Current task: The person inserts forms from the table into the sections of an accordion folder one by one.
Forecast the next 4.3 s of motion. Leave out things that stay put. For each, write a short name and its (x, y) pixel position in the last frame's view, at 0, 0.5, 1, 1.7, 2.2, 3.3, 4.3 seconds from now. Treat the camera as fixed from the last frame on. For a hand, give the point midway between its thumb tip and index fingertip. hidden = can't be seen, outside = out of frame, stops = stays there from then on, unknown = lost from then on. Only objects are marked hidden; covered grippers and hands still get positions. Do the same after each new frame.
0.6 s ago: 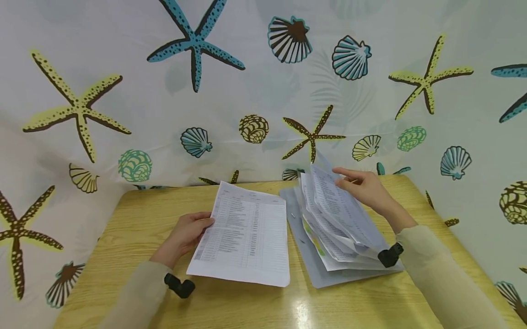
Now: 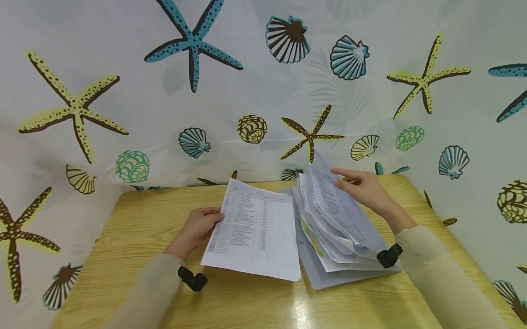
white printed form: (257, 228) (260, 226) (262, 225) (264, 223) (269, 232) (266, 240) (263, 251)
left hand: (216, 207) (215, 203) (220, 198) (220, 200) (222, 207) (221, 214) (226, 217)

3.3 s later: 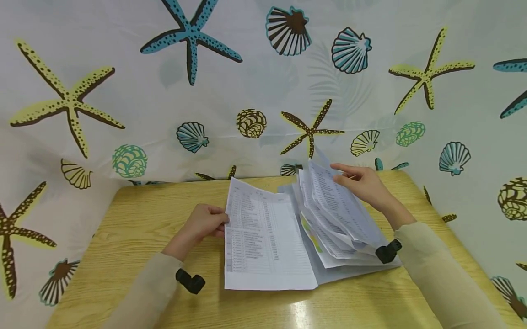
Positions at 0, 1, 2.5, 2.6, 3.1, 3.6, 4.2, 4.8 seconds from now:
white printed form: (265, 236) (262, 247) (284, 233) (284, 234) (282, 232) (280, 225) (290, 226) (293, 227)
left hand: (220, 210) (225, 213) (235, 213) (235, 213) (234, 212) (232, 211) (241, 208) (245, 207)

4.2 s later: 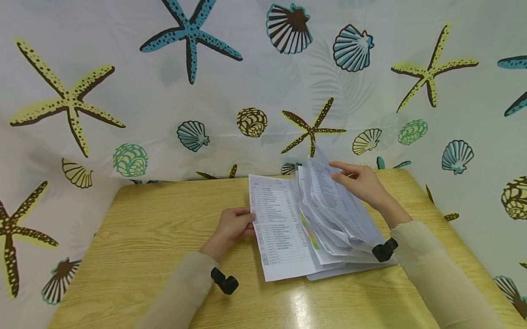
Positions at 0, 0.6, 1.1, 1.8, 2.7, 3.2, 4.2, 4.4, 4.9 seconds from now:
left hand: (242, 208) (246, 206) (253, 204) (261, 205) (269, 207) (272, 207) (274, 208) (274, 207) (261, 205)

